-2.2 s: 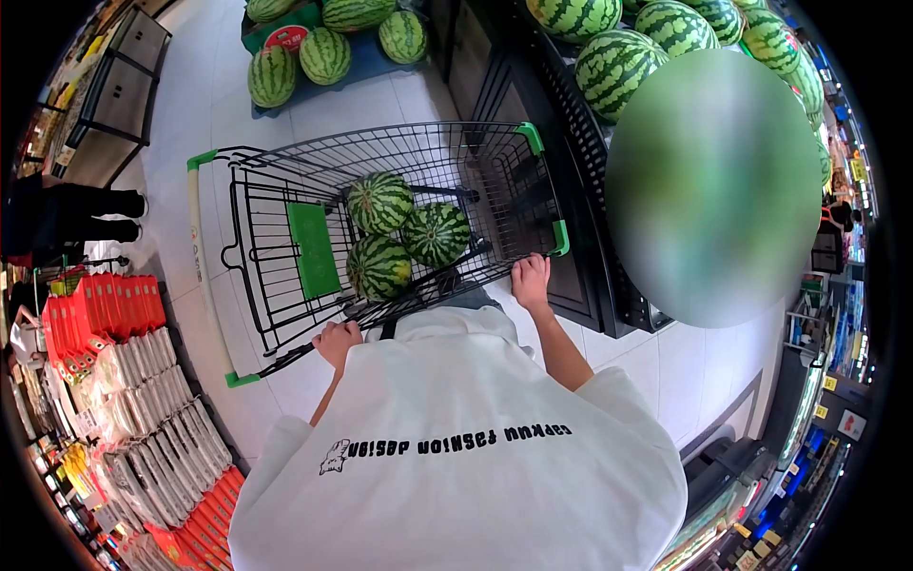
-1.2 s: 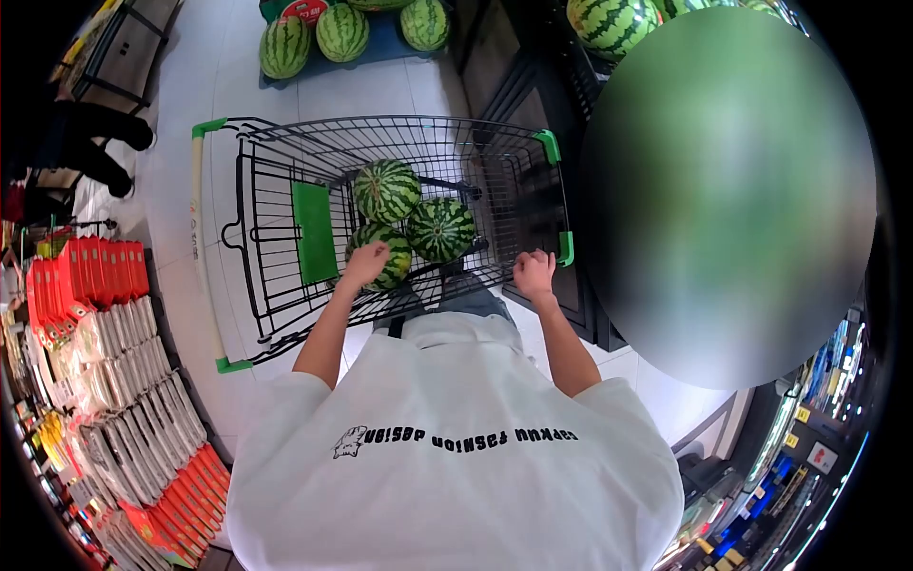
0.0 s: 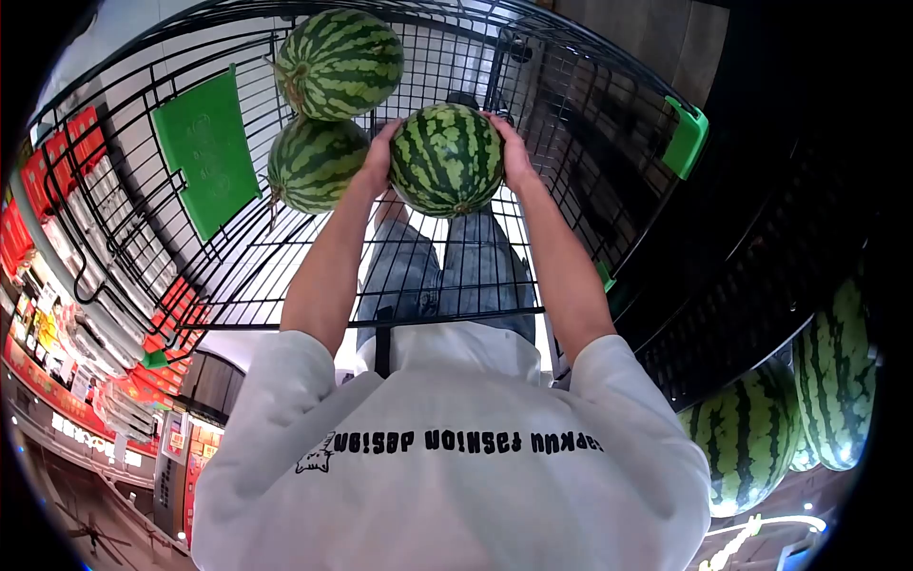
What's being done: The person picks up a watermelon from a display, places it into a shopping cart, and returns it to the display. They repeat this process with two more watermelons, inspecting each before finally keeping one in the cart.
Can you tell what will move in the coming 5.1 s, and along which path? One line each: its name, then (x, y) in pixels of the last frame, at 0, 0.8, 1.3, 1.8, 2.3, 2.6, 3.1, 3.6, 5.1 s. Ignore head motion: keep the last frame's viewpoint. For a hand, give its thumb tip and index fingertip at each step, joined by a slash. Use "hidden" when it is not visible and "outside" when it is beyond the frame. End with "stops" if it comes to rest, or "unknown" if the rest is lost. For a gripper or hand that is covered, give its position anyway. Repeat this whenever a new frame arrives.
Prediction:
dark striped watermelon: (447, 160) (442, 286) (495, 470) (593, 569) (651, 507) (674, 476) (687, 435) (686, 426) (688, 454)
left hand: (399, 118)/(418, 126) (354, 231)/(405, 208) (445, 453)/(491, 463) outside (674, 504)/(670, 504) (694, 465)/(690, 466) (693, 407)/(692, 405) (691, 410)/(686, 405) (400, 312)/(387, 300)
right hand: (496, 115)/(477, 113) (530, 228)/(485, 230) (603, 470)/(574, 462) (629, 567)/(635, 559) (666, 527)/(672, 521) (693, 502)/(692, 493) (720, 464)/(722, 450) (723, 449)/(723, 432) (598, 491)/(592, 504)

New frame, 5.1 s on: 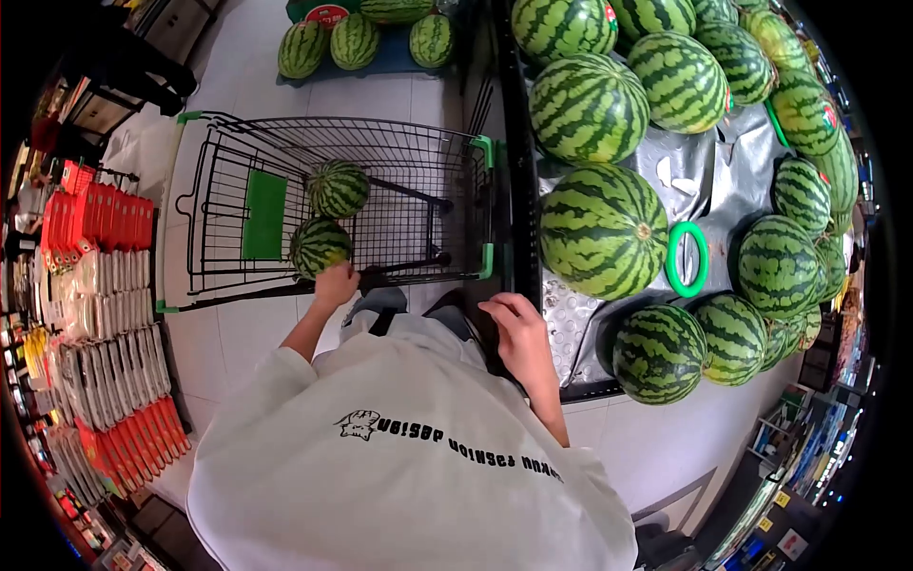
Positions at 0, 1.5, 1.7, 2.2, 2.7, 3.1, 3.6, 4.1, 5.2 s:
striped watermelon with long dry stem: (338, 188) (335, 186) (340, 186) (350, 188) (353, 192) (357, 198) (363, 201) (365, 212) (377, 208)
left hand: (355, 274)/(349, 275) (318, 202)/(311, 187) (343, 189)/(335, 173) (367, 205)/(363, 185) (313, 178)/(315, 184) (321, 174)/(330, 180) (332, 170)/(343, 175) (324, 170)/(343, 181) (310, 117)/(345, 127)
right hand: (506, 323)/(489, 306) (396, 273)/(406, 273) (401, 273)/(408, 272) (399, 273)/(407, 270) (356, 168)/(375, 171) (358, 165)/(373, 173) (383, 175)/(370, 180) (395, 178)/(379, 188) (474, 216)/(451, 185)

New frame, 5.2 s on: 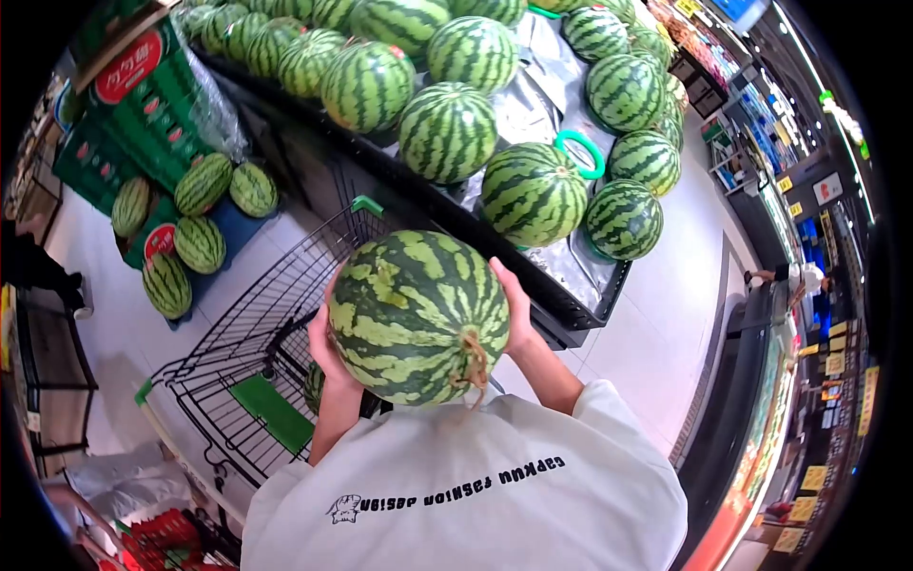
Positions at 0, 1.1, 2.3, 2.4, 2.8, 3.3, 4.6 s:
striped watermelon with long dry stem: (418, 317) (626, 127) (597, 135) stops
left hand: (316, 304)/(351, 288) (594, 86)/(612, 105) (564, 105)/(575, 122) (567, 106)/(571, 121) (505, 103)/(504, 99) (404, 346)/(397, 354) (369, 394)/(369, 393)
right hand: (496, 260)/(457, 258) (660, 122)/(638, 119) (627, 122)/(607, 124) (628, 124)/(610, 127) (675, 140)/(672, 134) (585, 225)/(583, 215) (445, 331)/(427, 325)

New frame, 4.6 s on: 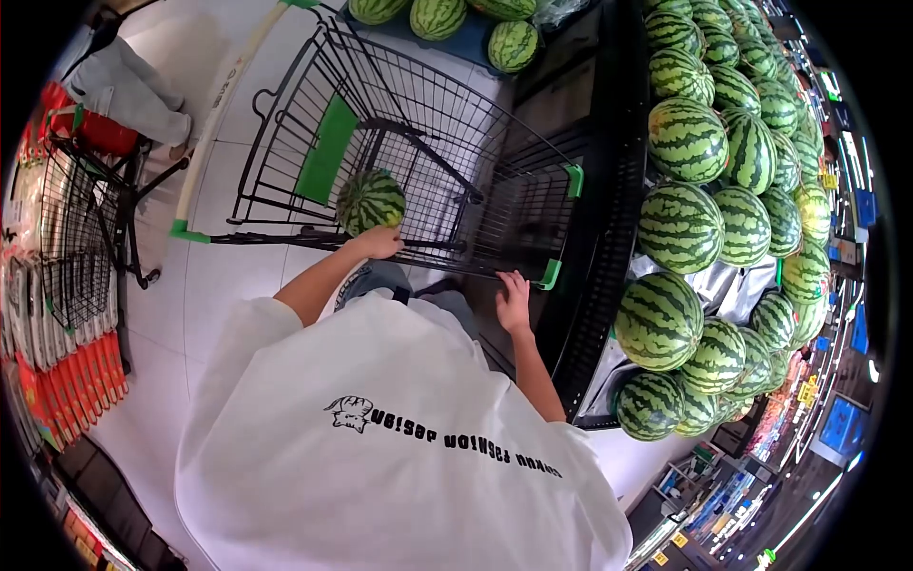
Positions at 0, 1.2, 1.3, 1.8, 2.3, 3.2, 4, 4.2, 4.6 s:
striped watermelon with yellow patch: (371, 204) (387, 196) (392, 196) (386, 200) (400, 211) (428, 218) (582, 253) (637, 289) (726, 326)
black wire shopping cart with green trim: (404, 174) (407, 143) stops
left hand: (402, 246)/(398, 245) (437, 218)/(432, 198) (444, 224)/(438, 208) (354, 169)/(355, 181) (389, 164)/(387, 175) (403, 139)/(430, 148) (574, 149)/(599, 159) (635, 183)/(657, 195) (737, 255)/(745, 281)
right hand: (501, 294)/(500, 274) (439, 186)/(442, 174) (426, 183)/(436, 164) (401, 206)/(427, 170) (438, 191)/(424, 194) (494, 184)/(474, 177) (663, 300)/(645, 266) (711, 340)/(705, 310) (772, 376)/(762, 347)

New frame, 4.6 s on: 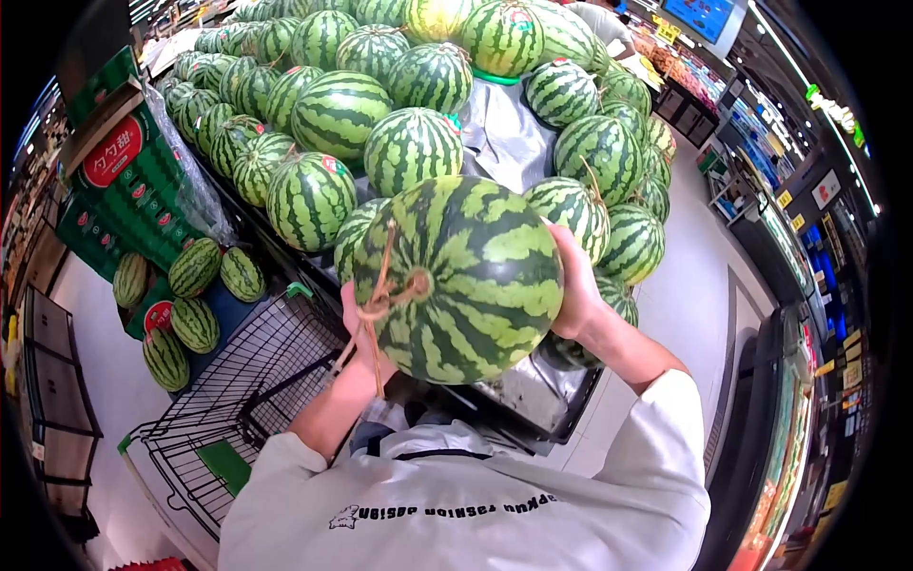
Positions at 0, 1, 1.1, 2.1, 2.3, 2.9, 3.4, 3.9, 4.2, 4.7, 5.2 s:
striped watermelon with yellow patch: (458, 280) (523, 105) (518, 115) stops
left hand: (350, 276)/(396, 251) (480, 76)/(505, 86) (474, 90)/(491, 98) (478, 88)/(479, 108) (478, 83)/(484, 99) (473, 87)/(487, 102) (486, 86)/(491, 99) (454, 88)/(471, 99) (342, 121)/(364, 126) (163, 297)/(175, 289) (138, 431)/(128, 422)
right hand: (547, 219)/(499, 229) (564, 90)/(540, 100) (560, 95)/(537, 106) (561, 90)/(544, 103) (564, 93)/(546, 105) (565, 95)/(548, 107) (572, 100)/(563, 110) (586, 116)/(578, 111) (532, 108)/(528, 100) (391, 152)/(370, 146) (283, 319)/(251, 322)

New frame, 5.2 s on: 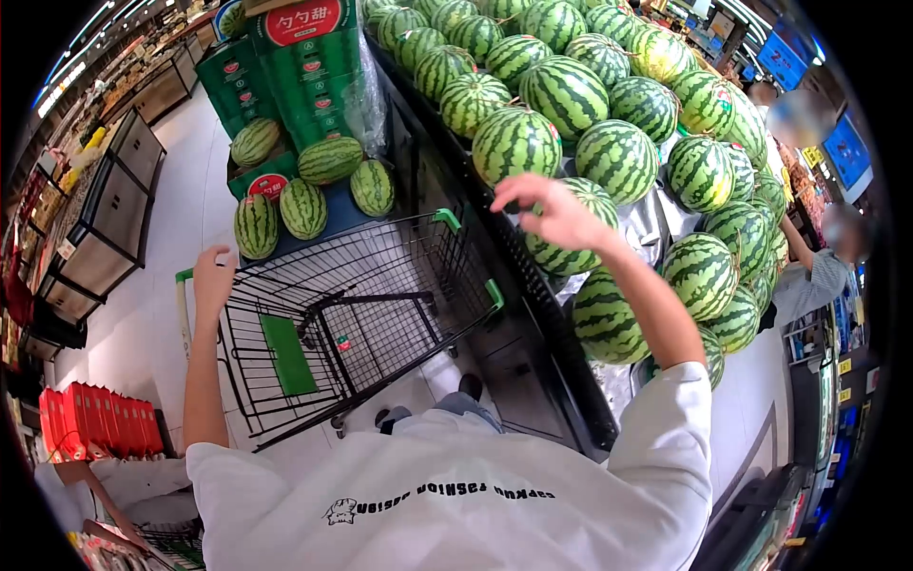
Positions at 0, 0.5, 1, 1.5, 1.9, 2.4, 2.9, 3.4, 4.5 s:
black wire shopping cart with green trim: (349, 325) (349, 325) (349, 325) (349, 331) (338, 321) (340, 308) (343, 298) (345, 294) (372, 361)
left hand: (233, 260)/(225, 247) (224, 353)/(223, 353) (191, 369)/(174, 366) (203, 384)/(198, 386) (191, 368)/(190, 371) (185, 319)/(177, 314) (185, 282)/(182, 279) (204, 234)/(204, 231) (247, 251)/(248, 247)
right hand: (528, 221)/(500, 207) (402, 409)/(407, 392) (392, 391)/(402, 380) (385, 392)/(385, 388) (357, 411)/(354, 403) (291, 374)/(287, 368) (276, 352)/(282, 354) (272, 333)/(278, 336) (200, 327)/(205, 325)

